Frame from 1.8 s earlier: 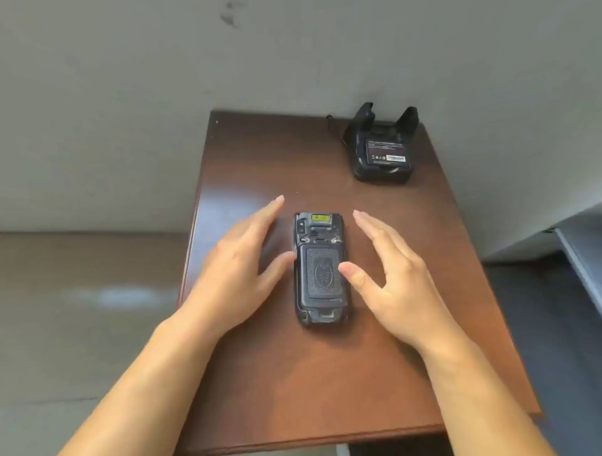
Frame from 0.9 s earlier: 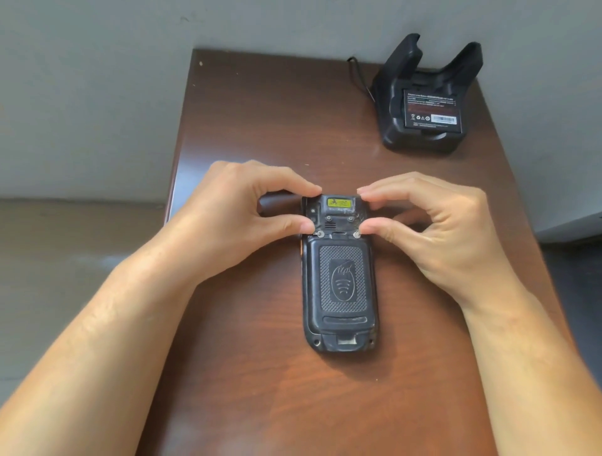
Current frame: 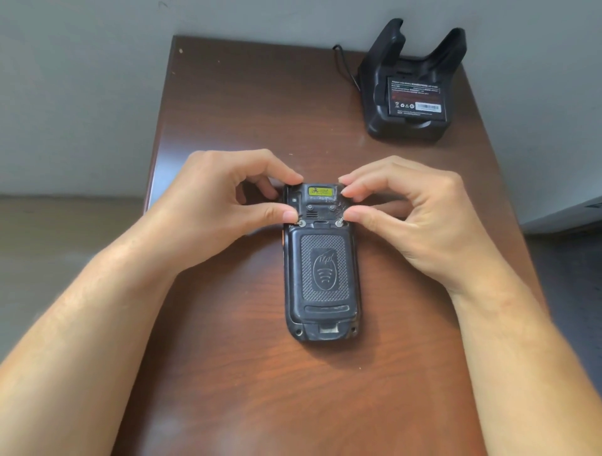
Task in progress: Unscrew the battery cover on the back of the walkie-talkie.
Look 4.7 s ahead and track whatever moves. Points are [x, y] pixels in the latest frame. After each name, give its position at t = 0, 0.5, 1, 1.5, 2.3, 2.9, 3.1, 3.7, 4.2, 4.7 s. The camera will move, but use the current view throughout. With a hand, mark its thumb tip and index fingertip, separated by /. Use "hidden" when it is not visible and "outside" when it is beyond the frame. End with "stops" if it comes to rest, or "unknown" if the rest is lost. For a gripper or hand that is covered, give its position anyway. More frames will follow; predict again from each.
black textured battery cover: [325, 271] [325, 271] [325, 271] [325, 271] [325, 271] [325, 271] [325, 271] [325, 271] [312, 277] [398, 256]
left hand: [296, 218]/[300, 185] [297, 217]/[299, 185] [297, 217]/[299, 183] [298, 216]/[298, 186] [293, 205]/[298, 181] [293, 202]/[294, 179] [293, 202]/[295, 179] [294, 201]/[310, 171] [296, 199]/[308, 180] [296, 200]/[306, 179]
right hand: [347, 214]/[348, 198] [343, 209]/[348, 204] [347, 214]/[349, 205] [346, 215]/[345, 208] [291, 211]/[295, 174] [296, 209]/[291, 174] [300, 212]/[293, 177] [315, 249]/[324, 223] [305, 210]/[326, 221] [385, 195]/[377, 198]

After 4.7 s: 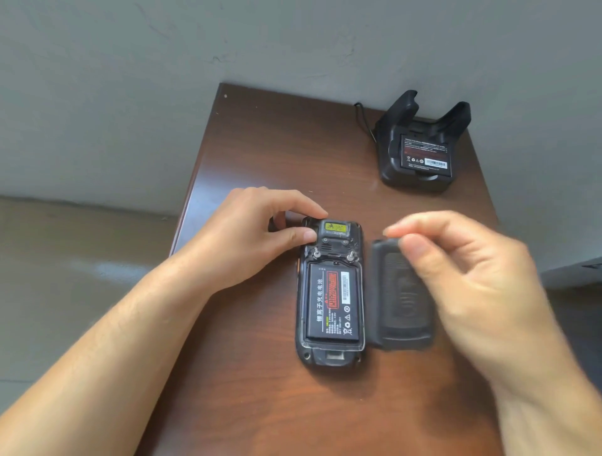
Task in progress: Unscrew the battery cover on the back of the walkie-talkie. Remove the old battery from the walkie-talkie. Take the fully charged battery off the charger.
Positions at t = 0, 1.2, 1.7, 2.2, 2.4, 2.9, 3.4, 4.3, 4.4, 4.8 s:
black textured battery cover: [403, 293] hidden hidden hidden hidden [452, 323] stops
black battery with bright red label: [332, 301] [332, 301] [326, 308] [332, 310] [331, 310] [445, 250] [410, 233] [424, 247] stops
right hand: [395, 238]/[388, 240] [332, 350]/[316, 277] [333, 344]/[320, 290] [335, 352]/[309, 304] [339, 356]/[304, 303] [441, 244]/[439, 216] [400, 234]/[439, 217] [435, 167]/[454, 143] [436, 164]/[445, 120] [423, 174]/[423, 135]

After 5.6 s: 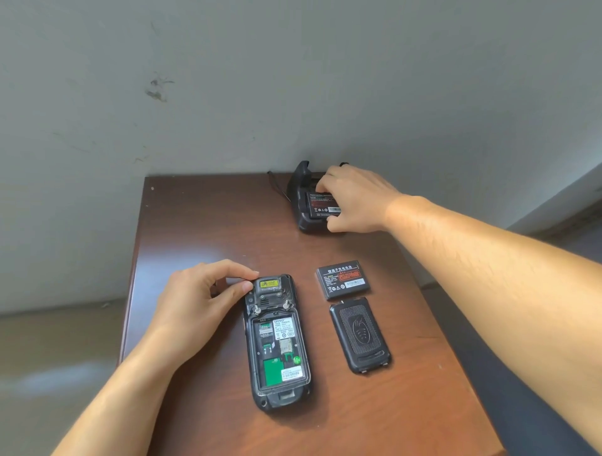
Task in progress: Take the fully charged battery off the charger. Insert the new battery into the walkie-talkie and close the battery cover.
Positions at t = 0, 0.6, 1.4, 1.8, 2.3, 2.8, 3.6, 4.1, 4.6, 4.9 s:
black battery with dark red stripe: [324, 205] [327, 201] [293, 308] [267, 312] [263, 325] [281, 342] [280, 350] [283, 345] [280, 358] [281, 357]
left hand: [249, 285]/[256, 279] [250, 285]/[257, 280] [266, 300]/[274, 297] [257, 322]/[257, 331] [263, 340]/[244, 289] [266, 351]/[265, 305] [267, 356]/[265, 314] [267, 352]/[258, 291] [274, 395]/[269, 340] [277, 391]/[270, 344]
right hand: [330, 222]/[323, 193] [333, 221]/[329, 192] [317, 313]/[278, 286] [289, 314]/[260, 258] [262, 365]/[287, 285] [295, 373]/[300, 309] [292, 352]/[295, 317] [298, 334]/[307, 315] [289, 388]/[289, 337] [291, 383]/[291, 343]

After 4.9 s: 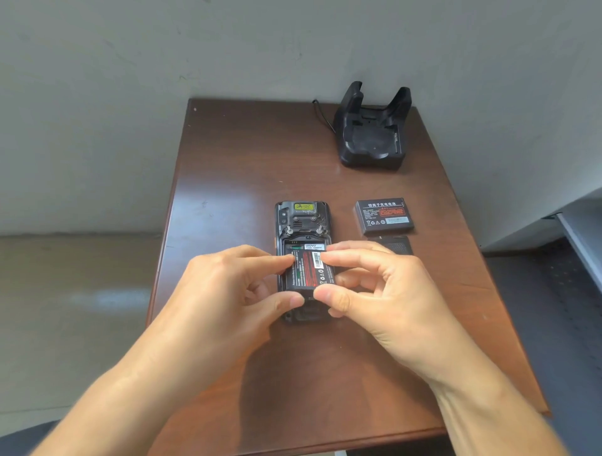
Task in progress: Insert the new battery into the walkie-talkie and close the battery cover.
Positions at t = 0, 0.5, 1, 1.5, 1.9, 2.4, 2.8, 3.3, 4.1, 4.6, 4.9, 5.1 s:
black textured battery cover: [399, 247] [399, 247] [399, 247] [399, 247] [399, 247] [399, 247] [401, 289] [315, 258] [308, 267] stops
left hand: [302, 300]/[299, 259] [296, 311]/[293, 262] [298, 307]/[295, 260] [293, 298]/[295, 262] [295, 297]/[301, 256] [296, 294]/[306, 251] [296, 294]/[310, 251] [304, 318]/[293, 212] [290, 300]/[293, 223] [298, 308]/[293, 228] [293, 286]/[297, 251] [294, 286]/[300, 257]
right hand: [317, 299]/[320, 264] [309, 295]/[318, 241] [311, 294]/[318, 241] [316, 290]/[320, 238] [314, 286]/[317, 240] [387, 275]/[404, 230] [410, 253]/[409, 242] [340, 227]/[342, 215] [330, 239]/[333, 225] [325, 244]/[329, 231] [321, 250]/[326, 231] [321, 250]/[325, 226]

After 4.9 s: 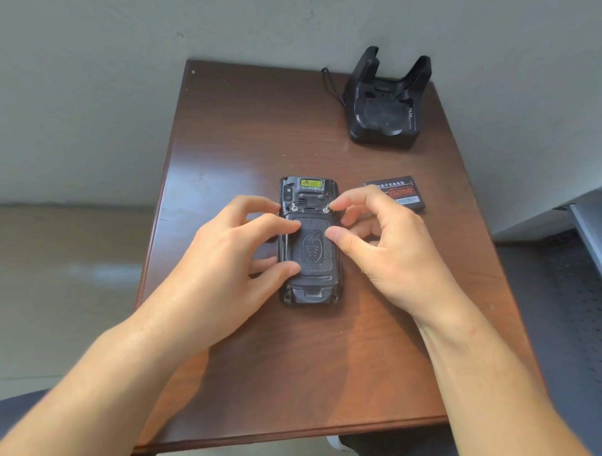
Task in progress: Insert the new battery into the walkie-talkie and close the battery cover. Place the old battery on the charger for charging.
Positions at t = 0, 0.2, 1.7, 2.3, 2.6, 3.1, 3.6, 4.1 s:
black battery with bright red label: [397, 194] [397, 194] [397, 194] [397, 194] [397, 194] [391, 193] [390, 78] [391, 97]
left hand: [295, 267]/[301, 231] [296, 268]/[304, 236] [307, 225]/[297, 208] [305, 223]/[289, 211] [304, 223]/[290, 211] [252, 172]/[257, 182] [240, 173]/[250, 182] [251, 181]/[259, 187]
right hand: [326, 231]/[332, 210] [326, 231]/[331, 204] [328, 227]/[334, 210] [329, 228]/[335, 209] [349, 220]/[347, 201] [384, 214]/[363, 176] [390, 113]/[383, 79] [387, 120]/[378, 91]

